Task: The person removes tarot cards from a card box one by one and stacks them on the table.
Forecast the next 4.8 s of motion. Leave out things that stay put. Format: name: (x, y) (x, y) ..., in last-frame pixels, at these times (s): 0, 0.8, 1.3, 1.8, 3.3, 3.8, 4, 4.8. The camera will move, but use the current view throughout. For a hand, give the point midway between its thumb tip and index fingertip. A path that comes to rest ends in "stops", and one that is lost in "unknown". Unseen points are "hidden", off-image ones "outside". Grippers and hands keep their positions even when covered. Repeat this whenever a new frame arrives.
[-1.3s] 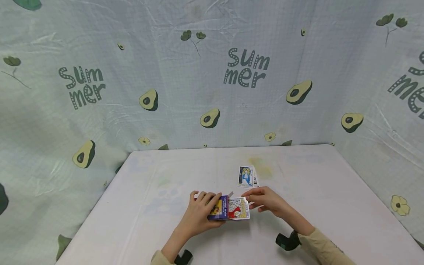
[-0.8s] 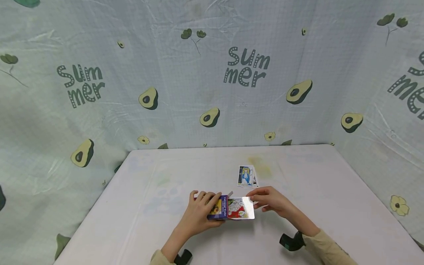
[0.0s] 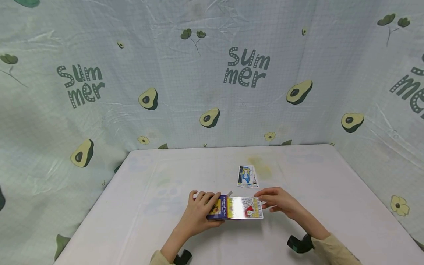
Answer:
yellow tarot card with white-robed figure: (244, 208) (250, 203) (254, 193) (256, 183) (258, 171) (253, 173) stops
right hand: (254, 196) (261, 193) (267, 189) (269, 185) (264, 178) (259, 180) stops

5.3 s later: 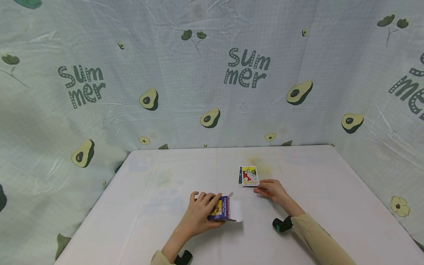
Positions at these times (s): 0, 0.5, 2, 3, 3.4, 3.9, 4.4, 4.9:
right hand: (257, 184) (258, 184) (254, 185) (249, 188) (244, 194) (235, 202) (230, 204) (228, 204)

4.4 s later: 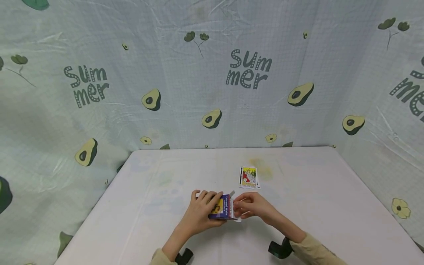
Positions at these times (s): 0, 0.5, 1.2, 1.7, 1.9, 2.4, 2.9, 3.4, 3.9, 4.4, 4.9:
red-orange tarot card with enthroned figure: hidden (232, 208) (232, 208) (234, 208) (234, 208) (234, 209) (235, 209) (238, 208) (242, 208) (246, 207) (250, 203)
right hand: (231, 203) (229, 203) (228, 206) (230, 204) (231, 204) (233, 203) (237, 199) (244, 197) (250, 196) (255, 195) (261, 193)

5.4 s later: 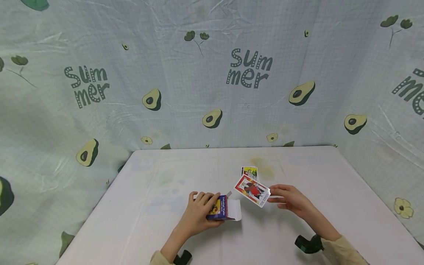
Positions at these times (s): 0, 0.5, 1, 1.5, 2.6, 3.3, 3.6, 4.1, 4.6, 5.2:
red-orange tarot card with enthroned figure: (252, 190) (255, 177) (253, 172) (252, 171) (252, 175) (251, 176) stops
right hand: (265, 188) (265, 181) (261, 180) (257, 179) (257, 182) (258, 184) (260, 184) (261, 184) (256, 187) (250, 190)

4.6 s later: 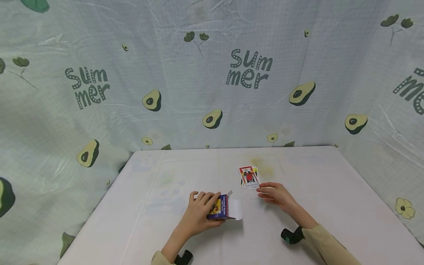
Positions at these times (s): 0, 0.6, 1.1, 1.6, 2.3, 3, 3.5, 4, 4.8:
right hand: (256, 187) (250, 191) (244, 195) (236, 200) (229, 204) (228, 208) (228, 208) (230, 204) (236, 201)

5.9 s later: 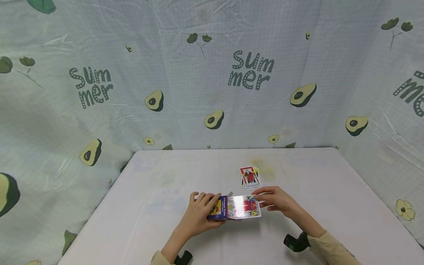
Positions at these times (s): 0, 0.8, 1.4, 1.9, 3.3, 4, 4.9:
white tarot card with red-robed figure: (244, 207) (250, 202) (253, 191) (255, 186) (252, 175) (252, 177) (251, 179)
right hand: (250, 195) (259, 191) (266, 184) (269, 180) (260, 179) (259, 182) (261, 183)

